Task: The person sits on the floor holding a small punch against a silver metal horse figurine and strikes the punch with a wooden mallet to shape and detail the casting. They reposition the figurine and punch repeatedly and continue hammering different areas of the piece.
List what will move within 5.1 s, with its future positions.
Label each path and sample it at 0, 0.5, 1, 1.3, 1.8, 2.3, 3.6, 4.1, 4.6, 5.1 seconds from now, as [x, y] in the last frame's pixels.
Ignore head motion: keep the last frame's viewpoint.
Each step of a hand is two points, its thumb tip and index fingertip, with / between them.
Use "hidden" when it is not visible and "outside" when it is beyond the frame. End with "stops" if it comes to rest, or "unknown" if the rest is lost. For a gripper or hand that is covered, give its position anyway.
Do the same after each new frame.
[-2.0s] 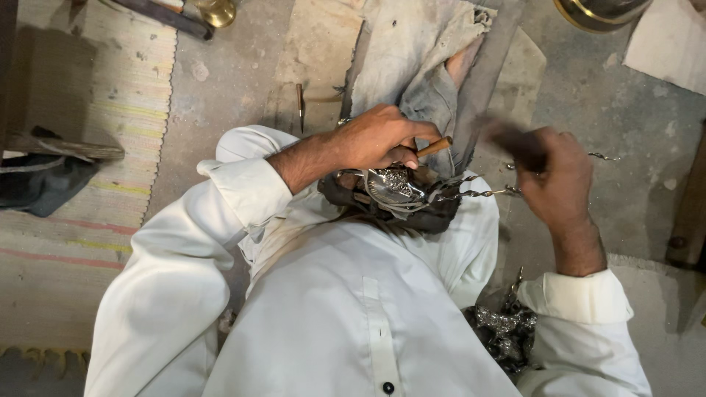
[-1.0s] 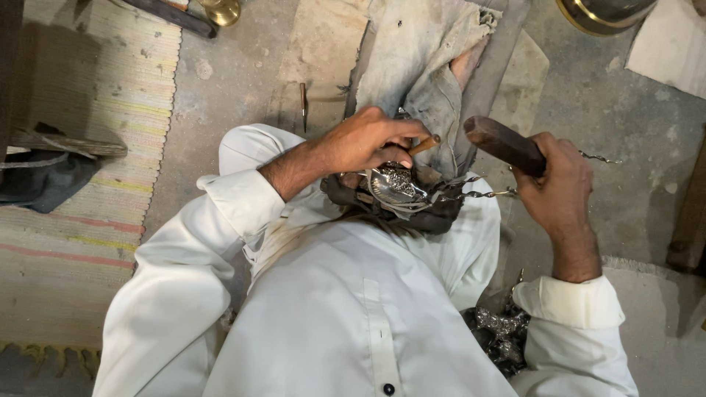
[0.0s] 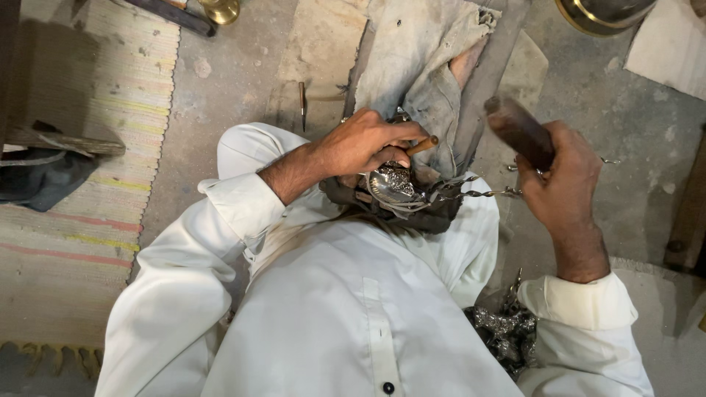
dark wooden mallet stick: [527, 137] [502, 140] [495, 132] [500, 112] [537, 125] [529, 123] [525, 130] [529, 126] [535, 108] [501, 141]
small orange-brown punch: [421, 146] [425, 125] [424, 126] [422, 126] [422, 125] [423, 125] [425, 131] [427, 131] [427, 130] [383, 123]
left hand: [406, 162]/[423, 136] [423, 147]/[424, 115] [421, 150]/[421, 116] [421, 149]/[418, 117] [419, 149]/[420, 116] [420, 147]/[418, 117] [419, 154]/[423, 124] [421, 154]/[426, 122] [420, 153]/[424, 121] [396, 143]/[382, 115]
right hand: [520, 154]/[536, 139] [490, 167]/[503, 152] [487, 155]/[503, 138] [490, 135]/[508, 117] [524, 136]/[514, 108] [517, 137]/[516, 115] [515, 139]/[516, 117] [519, 141]/[527, 122] [523, 135]/[542, 118] [492, 163]/[509, 149]

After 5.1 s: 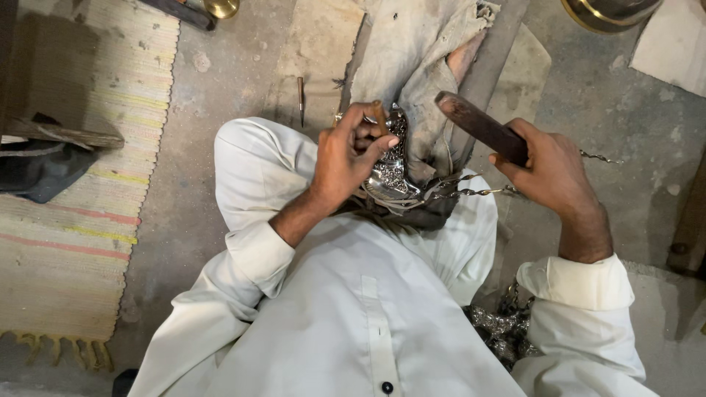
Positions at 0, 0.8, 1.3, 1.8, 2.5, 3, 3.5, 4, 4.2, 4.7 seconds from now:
dark wooden mallet stick: [501, 139] [537, 94] [535, 97] [522, 87] [525, 104] [539, 93] [538, 95] [517, 84] [545, 98] [535, 106]
small orange-brown punch: [381, 119] [379, 138] [382, 138] [385, 133] [386, 135] [384, 143] [382, 147] [383, 137] [384, 136] [390, 135]
left hand: [394, 139]/[381, 111] [397, 149]/[379, 139] [399, 148]/[376, 142] [401, 147]/[386, 123] [399, 150]/[384, 133] [403, 150]/[377, 144] [403, 150]/[379, 140] [402, 150]/[380, 140] [398, 148]/[378, 130] [398, 149]/[393, 120]
right hand: [492, 161]/[509, 146] [514, 104]/[504, 90] [521, 120]/[511, 94] [509, 101]/[512, 74] [515, 125]/[510, 94] [528, 100]/[516, 89] [521, 113]/[507, 92] [518, 99]/[512, 80] [527, 107]/[514, 87] [516, 117]/[513, 93]

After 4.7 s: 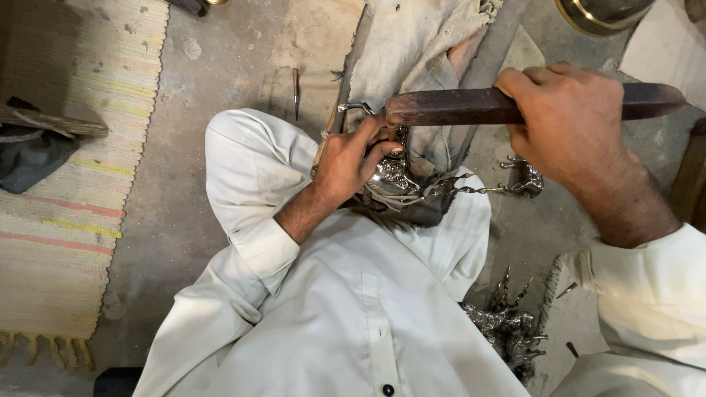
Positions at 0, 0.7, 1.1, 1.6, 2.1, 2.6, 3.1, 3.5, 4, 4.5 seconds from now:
dark wooden mallet stick: [532, 105] [541, 98] [544, 95] [550, 101] [518, 101] [531, 112] [539, 83] [560, 116] [518, 112] [526, 107]
small orange-brown punch: [387, 130] [387, 129] [391, 127] [391, 124] [407, 125] [406, 124] [411, 123] [406, 124] [416, 121] [417, 118]
left hand: [394, 145]/[390, 115] [397, 143]/[385, 120] [398, 141]/[391, 112] [401, 141]/[392, 110] [407, 142]/[406, 110] [407, 140]/[407, 107] [410, 141]/[408, 109] [406, 140]/[408, 113] [410, 139]/[423, 107] [411, 138]/[419, 105]
right hand: [512, 115]/[510, 91] [525, 111]/[519, 90] [526, 104]/[522, 89] [528, 102]/[524, 90] [511, 109]/[524, 99] [526, 121]/[529, 104] [526, 108]/[548, 96] [540, 128]/[538, 109] [513, 126]/[526, 113] [525, 125]/[537, 113]

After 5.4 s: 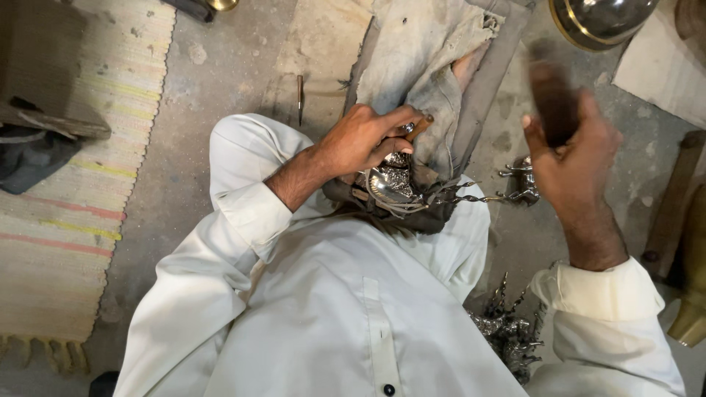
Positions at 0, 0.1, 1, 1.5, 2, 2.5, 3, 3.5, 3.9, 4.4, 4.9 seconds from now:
dark wooden mallet stick: [555, 101] [536, 136] [549, 114] [527, 123] [512, 132] [512, 149] [517, 146] [500, 148] [525, 138] [512, 148] [538, 137]
small orange-brown punch: [418, 129] [415, 132] [429, 127] [431, 129] [431, 128] [429, 129] [429, 128] [432, 116] [437, 136] stops
left hand: [412, 150]/[420, 117] [411, 153]/[418, 119] [411, 141]/[440, 118] [417, 151]/[435, 121] [420, 150]/[434, 119] [417, 148]/[436, 119] [415, 150]/[436, 120] [425, 140]/[442, 105] [421, 160]/[450, 131] stops
right hand: [528, 128]/[553, 114] [528, 147]/[529, 128] [505, 137]/[525, 132] [497, 142]/[515, 139] [511, 154]/[523, 138] [509, 157]/[516, 147] [519, 155]/[525, 141] [488, 166]/[508, 157] [497, 156]/[512, 151] [504, 158]/[515, 150] [497, 140]/[509, 144]

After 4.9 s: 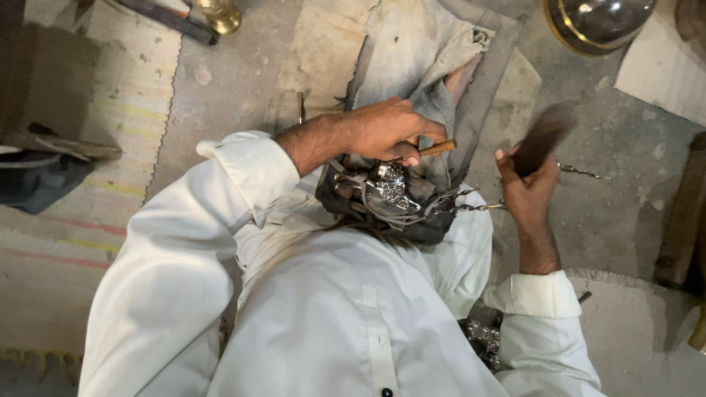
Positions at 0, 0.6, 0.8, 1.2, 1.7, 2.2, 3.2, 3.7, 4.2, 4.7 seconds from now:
dark wooden mallet stick: [538, 143] [530, 150] [509, 153] [502, 158] [534, 157] [497, 166] [549, 169] [516, 156] [505, 127] [523, 104]
small orange-brown punch: [435, 149] [433, 150] [434, 149] [436, 133] [440, 151] [438, 153] [437, 154] [416, 120] [409, 115] [410, 113]
left hand: [417, 172]/[444, 142] [416, 172]/[445, 146] [416, 169]/[445, 145] [426, 154]/[448, 123] [418, 171]/[447, 145] [418, 172]/[447, 147] [416, 174]/[448, 150] [410, 144]/[417, 111] [407, 139]/[410, 104] [407, 138]/[410, 104]
right hand: [498, 148]/[510, 151] [498, 154]/[517, 148] [507, 160]/[517, 153] [497, 174]/[510, 162] [499, 153]/[513, 154] [496, 172]/[503, 164] [509, 161]/[522, 163] [491, 176]/[501, 165] [490, 147]/[511, 128] [514, 119]/[510, 90]

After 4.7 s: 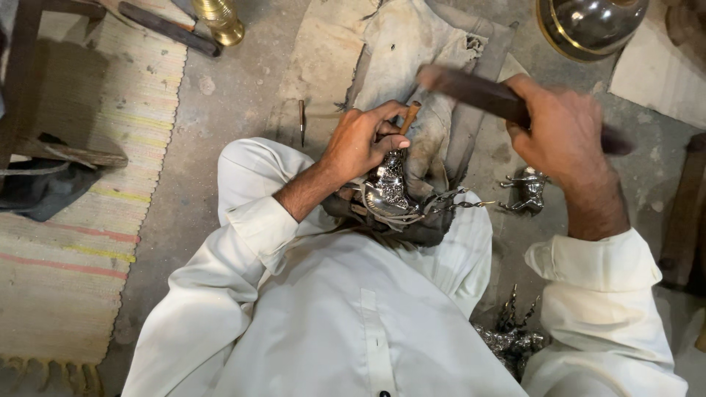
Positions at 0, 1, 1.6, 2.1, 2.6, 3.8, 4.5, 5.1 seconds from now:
dark wooden mallet stick: [518, 108] [495, 116] [501, 76] [510, 71] [513, 66] [511, 71] [527, 68] [505, 91]
small orange-brown punch: [408, 119] [372, 122] [373, 123] [377, 123] [379, 124] [385, 126] [377, 126] [408, 120]
left hand: [406, 143]/[408, 110] [388, 139]/[371, 115] [388, 139]/[371, 118] [392, 142]/[374, 121] [393, 143]/[375, 121] [397, 149]/[381, 127] [391, 142]/[376, 119] [408, 144]/[406, 112]
right hand: [510, 123]/[505, 95] [485, 133]/[484, 111] [481, 98]/[462, 68] [481, 88]/[460, 63] [484, 77]/[460, 60] [493, 93]/[468, 67] [493, 93]/[470, 73] [495, 111]/[504, 85]

